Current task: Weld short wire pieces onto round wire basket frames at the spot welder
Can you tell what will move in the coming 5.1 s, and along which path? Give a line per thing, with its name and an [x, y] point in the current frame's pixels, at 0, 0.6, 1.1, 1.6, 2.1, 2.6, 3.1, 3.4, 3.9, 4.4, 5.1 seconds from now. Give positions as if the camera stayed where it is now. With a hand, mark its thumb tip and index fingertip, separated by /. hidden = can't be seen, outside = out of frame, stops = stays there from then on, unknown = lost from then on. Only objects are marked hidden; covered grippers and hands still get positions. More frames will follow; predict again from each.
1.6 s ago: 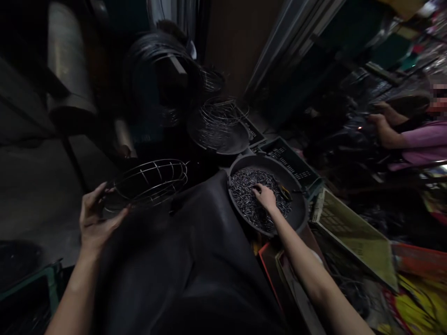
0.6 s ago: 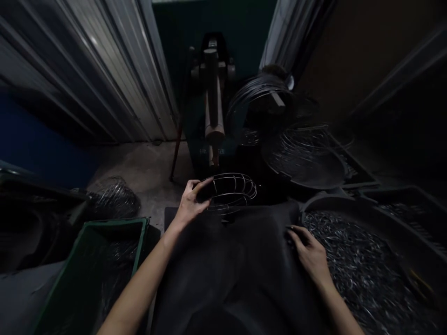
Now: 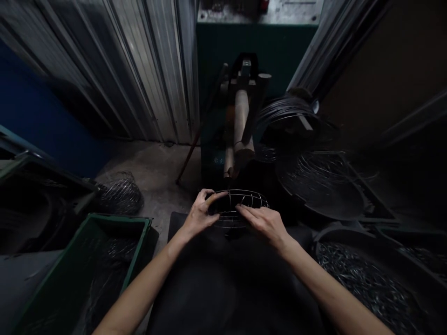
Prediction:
round wire basket frame: [236, 208] [233, 202] [231, 191] [223, 184] [234, 215] [247, 216] [248, 209] [251, 214] [249, 211] [242, 202] [236, 195]
short wire piece: [235, 206] [229, 197] [229, 186] hidden hidden hidden hidden hidden hidden hidden hidden
short wire piece: hidden hidden hidden hidden hidden hidden [318, 252] [254, 211] [243, 206] [237, 199] [231, 194]
left hand: [215, 212]/[226, 193] [214, 207]/[220, 187] [213, 195]/[220, 177] [212, 196]/[204, 175] [223, 219]/[220, 200] [234, 217]/[236, 202] [237, 211]/[241, 196] [238, 214]/[243, 196] [233, 211]/[237, 194] [227, 205]/[230, 188] [222, 200]/[225, 184]
right hand: [247, 214]/[235, 208] [242, 205]/[227, 201] [241, 196]/[226, 192] [320, 235]/[315, 224] [343, 284]/[350, 282] [355, 296]/[345, 297] [320, 257]/[316, 247] [260, 222]/[252, 211] [251, 214]/[243, 210] [246, 207]/[234, 203] [241, 201]/[228, 197]

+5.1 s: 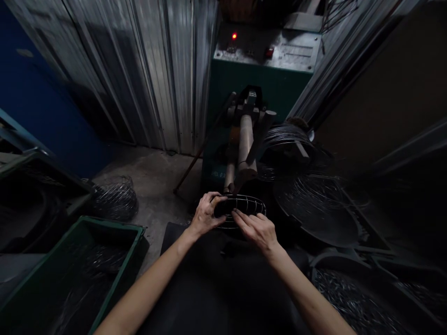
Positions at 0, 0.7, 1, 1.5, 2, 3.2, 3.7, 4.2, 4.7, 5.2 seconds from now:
round wire basket frame: [237, 211] [234, 204] [237, 212] [244, 226] [240, 226] [236, 219] [235, 212] [234, 204] [231, 206] [233, 221]
short wire piece: hidden hidden hidden hidden [281, 280] [233, 214] [232, 207] [231, 202] hidden hidden
left hand: [223, 215]/[227, 199] [218, 210]/[220, 190] unknown
right hand: [242, 218]/[229, 213] [248, 217]/[235, 209] [363, 296]/[357, 294] [357, 289]/[351, 292] [287, 288]/[280, 273] [244, 225]/[230, 217] [240, 219]/[228, 211] [240, 212]/[227, 205] [263, 231]/[258, 219] [328, 330]/[321, 325]

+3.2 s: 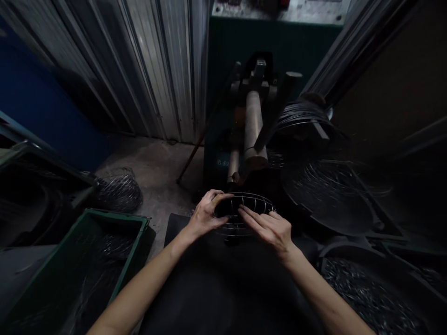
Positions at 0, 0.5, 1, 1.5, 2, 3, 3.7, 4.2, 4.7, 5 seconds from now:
round wire basket frame: [242, 212] [240, 204] [239, 196] [236, 197] [238, 213] [246, 218] [242, 206] [240, 199] [245, 204] [248, 207]
short wire piece: [238, 207] [236, 199] [235, 193] hidden hidden hidden hidden hidden hidden hidden
short wire piece: hidden hidden hidden hidden hidden [243, 210] [239, 198] [239, 193] hidden hidden
left hand: [228, 216]/[234, 197] [225, 209]/[231, 191] [223, 200]/[231, 184] [215, 202]/[211, 175] [215, 216]/[208, 193] [224, 218]/[233, 199] [225, 207]/[228, 188] [220, 199]/[224, 182] unknown
right hand: [251, 218]/[234, 210] [246, 211]/[232, 203] [246, 204]/[232, 197] [272, 224]/[267, 211] [336, 317]/[328, 311] [248, 223]/[241, 209] [251, 209]/[237, 203] [244, 201]/[229, 195] [372, 287]/[371, 287] [370, 300]/[367, 308]

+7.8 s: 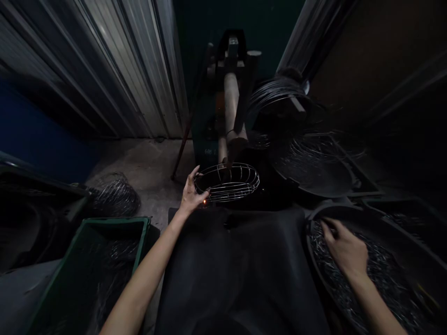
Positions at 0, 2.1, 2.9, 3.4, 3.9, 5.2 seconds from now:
round wire basket frame: [228, 182] [230, 199] [227, 203] [229, 192] [229, 187] [234, 207]
short wire piece: hidden hidden [227, 197] [226, 187] [225, 182] hidden
left hand: [208, 191]/[197, 169] [224, 199]/[218, 184] [217, 204]/[220, 186] [218, 194]/[219, 177] [217, 190]/[218, 173] [220, 212]/[218, 194]
right hand: [318, 226]/[318, 220] [344, 261]/[344, 252] [237, 204]/[227, 199] [238, 192]/[225, 191] [236, 188]/[223, 186] [354, 256]/[351, 259]

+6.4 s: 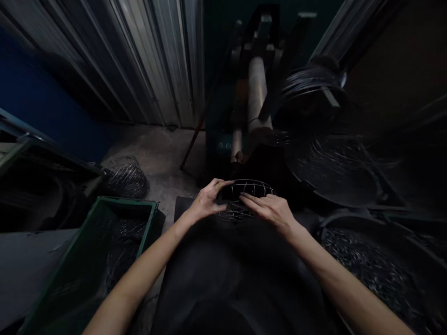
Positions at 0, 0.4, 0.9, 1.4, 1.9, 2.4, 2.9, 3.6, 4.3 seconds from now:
round wire basket frame: [244, 199] [244, 189] [243, 182] [244, 181] [243, 173] [241, 176] [242, 199] [248, 209] [254, 200]
short wire piece: [240, 195] [239, 186] [241, 180] [241, 180] [240, 171] hidden hidden hidden hidden
short wire piece: hidden hidden hidden hidden hidden hidden hidden [307, 247] [245, 193]
left hand: [225, 203]/[234, 181] [222, 194]/[231, 173] [223, 188]/[231, 168] [223, 188]/[232, 168] [223, 179]/[232, 159] [222, 183]/[217, 155] [219, 198]/[223, 180] [234, 216]/[237, 201] [237, 203]/[240, 185]
right hand: [253, 202]/[240, 198] [252, 192]/[239, 190] [253, 186]/[240, 185] [252, 187]/[241, 185] [250, 179]/[238, 176] [265, 194]/[247, 184] [337, 272]/[339, 279] [314, 250]/[308, 247] [260, 204]/[244, 195]

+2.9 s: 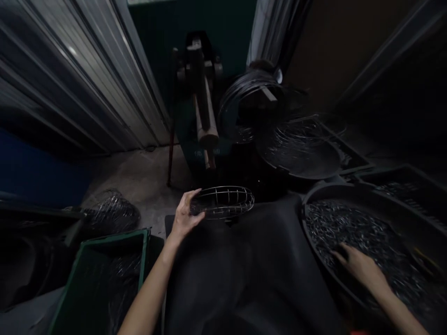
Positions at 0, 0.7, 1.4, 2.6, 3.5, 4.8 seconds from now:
round wire basket frame: [222, 202] [233, 210] [231, 201] [217, 180] [217, 178] [212, 197]
short wire piece: hidden [291, 230] [222, 196] [212, 179] hidden hidden
left hand: [201, 207]/[200, 189] [222, 220]/[221, 205] [217, 208]/[214, 190] [205, 188]/[202, 173] [200, 196]/[186, 173] [193, 206]/[195, 183]
right hand: [328, 244]/[332, 250] [296, 231]/[293, 229] [238, 203]/[222, 198] [224, 184]/[213, 183] [316, 245]/[318, 246] [329, 216]/[331, 211]

